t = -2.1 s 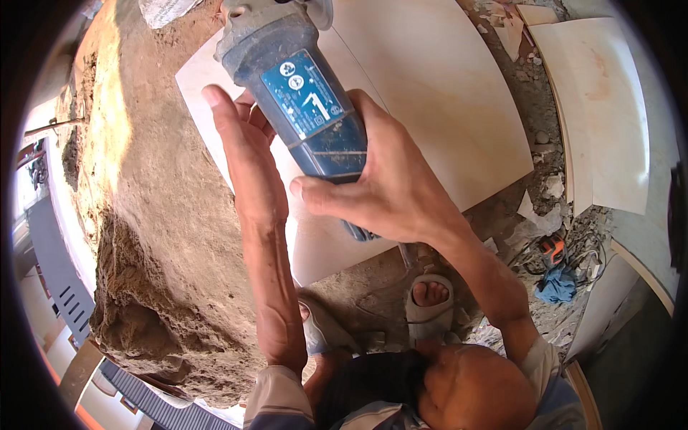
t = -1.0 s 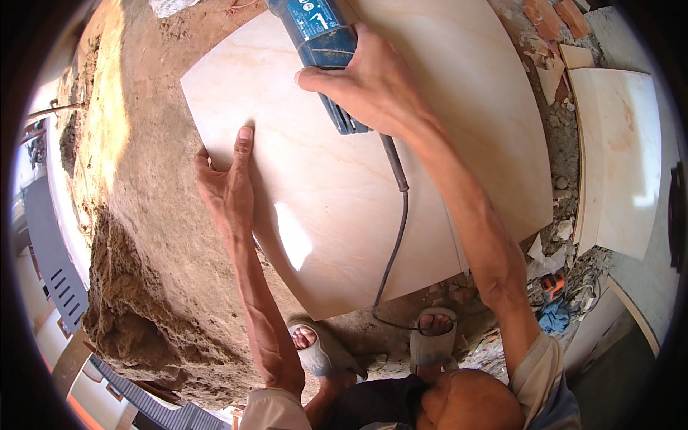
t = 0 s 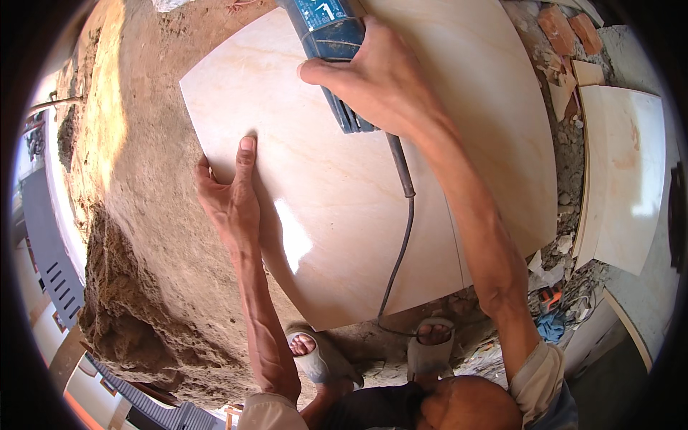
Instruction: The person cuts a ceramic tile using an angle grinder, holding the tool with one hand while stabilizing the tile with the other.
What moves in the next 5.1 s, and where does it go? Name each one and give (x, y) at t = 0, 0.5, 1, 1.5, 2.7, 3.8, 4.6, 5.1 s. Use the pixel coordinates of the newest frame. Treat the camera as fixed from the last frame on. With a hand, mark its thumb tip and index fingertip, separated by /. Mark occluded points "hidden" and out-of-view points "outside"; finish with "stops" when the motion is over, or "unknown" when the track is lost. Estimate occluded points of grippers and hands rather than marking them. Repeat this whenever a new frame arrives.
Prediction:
blue angle grinder: (328, 23) (327, 23) (327, 24) (326, 23) (327, 24) (335, 34) (346, 45) (347, 51)
right hand: (311, 78)/(341, 71) (304, 75)/(339, 69) (311, 78)/(341, 77) (308, 74)/(337, 73) (315, 68)/(341, 73) (319, 75)/(350, 91) (322, 80)/(360, 98) (332, 102)/(363, 109)

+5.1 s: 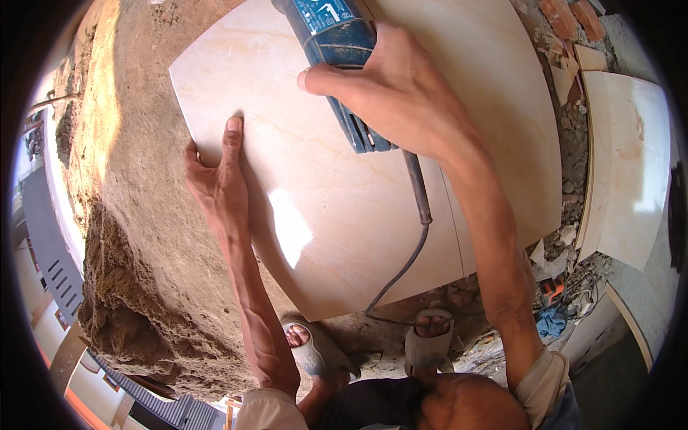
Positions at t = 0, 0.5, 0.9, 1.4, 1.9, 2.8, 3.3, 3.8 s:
blue angle grinder: (333, 24) (341, 34) (346, 45) (353, 59) (361, 73) (376, 104) (382, 117) (387, 135)
right hand: (317, 75)/(351, 84) (330, 92)/(366, 103) (337, 109)/(375, 121) (345, 124)/(383, 136) (355, 139)/(390, 151) (368, 175)/(399, 182) (367, 187)/(394, 174) (377, 207)/(401, 184)

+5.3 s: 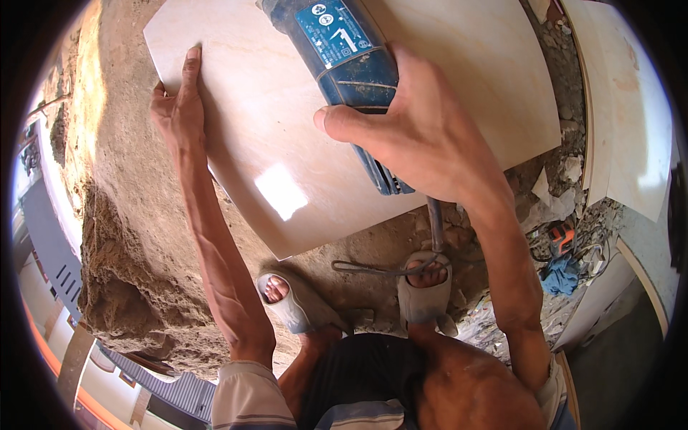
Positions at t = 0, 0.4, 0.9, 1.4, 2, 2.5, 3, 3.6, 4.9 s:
blue angle grinder: (343, 47) (350, 59) (358, 74) (363, 90) (375, 110) (383, 124) (392, 143) (398, 162) (414, 193)
left hand: (199, 57)/(187, 89) (201, 56)/(173, 87) (201, 53)/(164, 86) (194, 54)/(181, 89) (202, 51)/(163, 85) (200, 50)/(164, 81) (199, 48)/(168, 79) (195, 48)/(178, 73) (198, 45)/(177, 70)
right hand: (340, 121)/(372, 101) (349, 135)/(375, 118) (347, 155)/(375, 121) (352, 172)/(379, 135) (366, 186)/(389, 147) (374, 199)/(397, 157) (379, 217)/(403, 172) (382, 233)/(408, 181) (396, 259)/(419, 208)

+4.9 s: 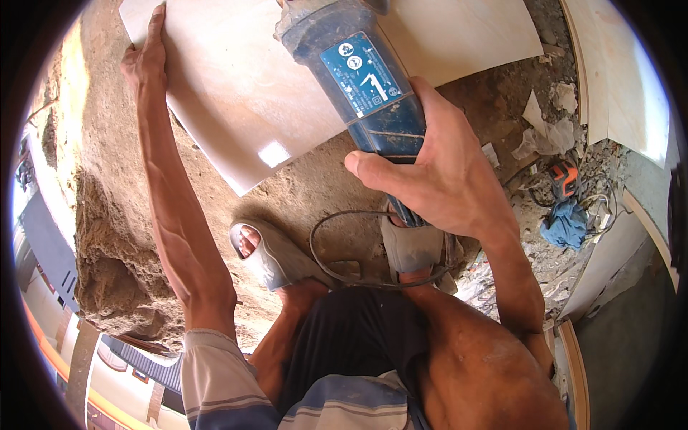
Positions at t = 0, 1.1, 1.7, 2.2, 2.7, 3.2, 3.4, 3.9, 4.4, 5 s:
blue angle grinder: (368, 88) (385, 118) (394, 131) (399, 146) (406, 155) (411, 166) (412, 170) (416, 178) (419, 183) (426, 190)
left hand: (168, 12)/(151, 41) (165, 12)/(146, 43) (166, 12)/(148, 41) (163, 14)/(146, 44) (162, 13)/(145, 40) (159, 12)/(136, 46) stops
right hand: (351, 161)/(382, 113) (370, 187)/(397, 137) (381, 197)/(405, 151) (386, 212)/(408, 157) (393, 220)/(415, 163) (399, 231)/(422, 171) (401, 234)/(423, 174) (406, 242)/(425, 183) (410, 246)/(428, 185) (416, 251)/(431, 194)

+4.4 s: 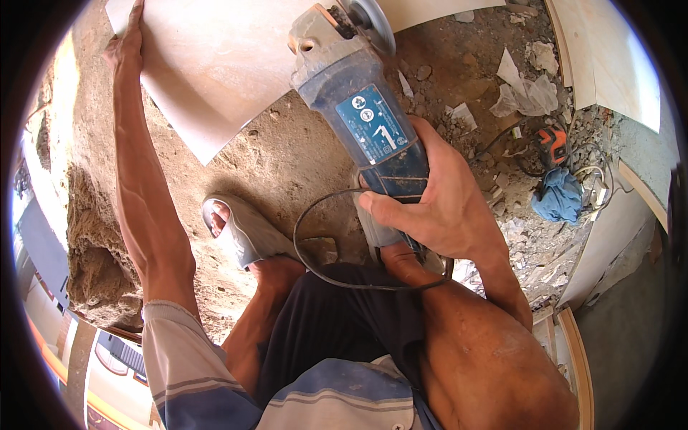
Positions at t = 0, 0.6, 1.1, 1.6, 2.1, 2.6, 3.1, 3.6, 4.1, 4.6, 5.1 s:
blue angle grinder: (378, 133) (388, 142) (391, 157) (309, 110) outside hidden hidden hidden hidden hidden hidden
left hand: (144, 6)/(124, 38) (146, 5)/(125, 37) outside/(130, 34) (147, 33)/(148, 48) (162, 33)/(164, 45) (163, 42)/(169, 59) (162, 49)/(169, 72) (165, 51)/(170, 65) stops
right hand: (369, 199)/(392, 140) (378, 206)/(396, 150) (395, 216)/(414, 156) (339, 202)/(369, 120) (238, 5)/outside outside outside outside unknown

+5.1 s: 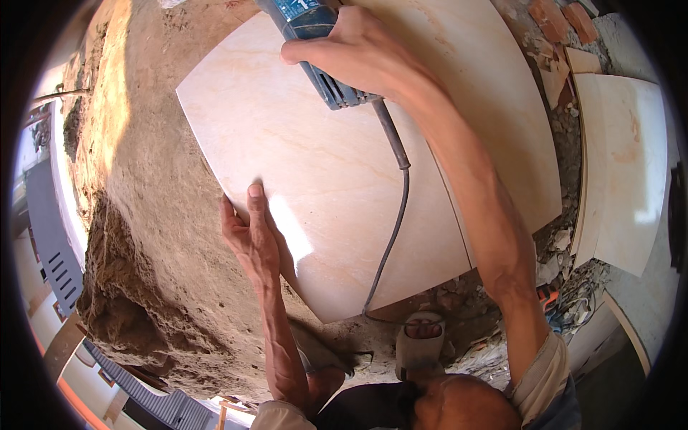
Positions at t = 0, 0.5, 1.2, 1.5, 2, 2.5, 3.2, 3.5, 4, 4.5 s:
blue angle grinder: (304, 11) (310, 12) (313, 17) (317, 19) (319, 24) (312, 29) (320, 33) (326, 36) (330, 41) (334, 46)
left hand: (254, 186)/(251, 189) (253, 185)/(253, 196) (251, 185)/(253, 204) (251, 186)/(253, 204) (251, 183)/(253, 200) (250, 184)/(249, 195) (249, 186)/(251, 201) (251, 184)/(252, 201) (252, 184)/(251, 194) (253, 183)/(250, 191)
right hand: (292, 50)/(326, 67) (299, 55)/(329, 74) (303, 60)/(337, 82) (307, 64)/(336, 85) (312, 69)/(342, 91) (310, 74)/(345, 92) (312, 80)/(343, 91) (318, 85)/(349, 96) (322, 96)/(353, 104) (326, 103)/(359, 111)

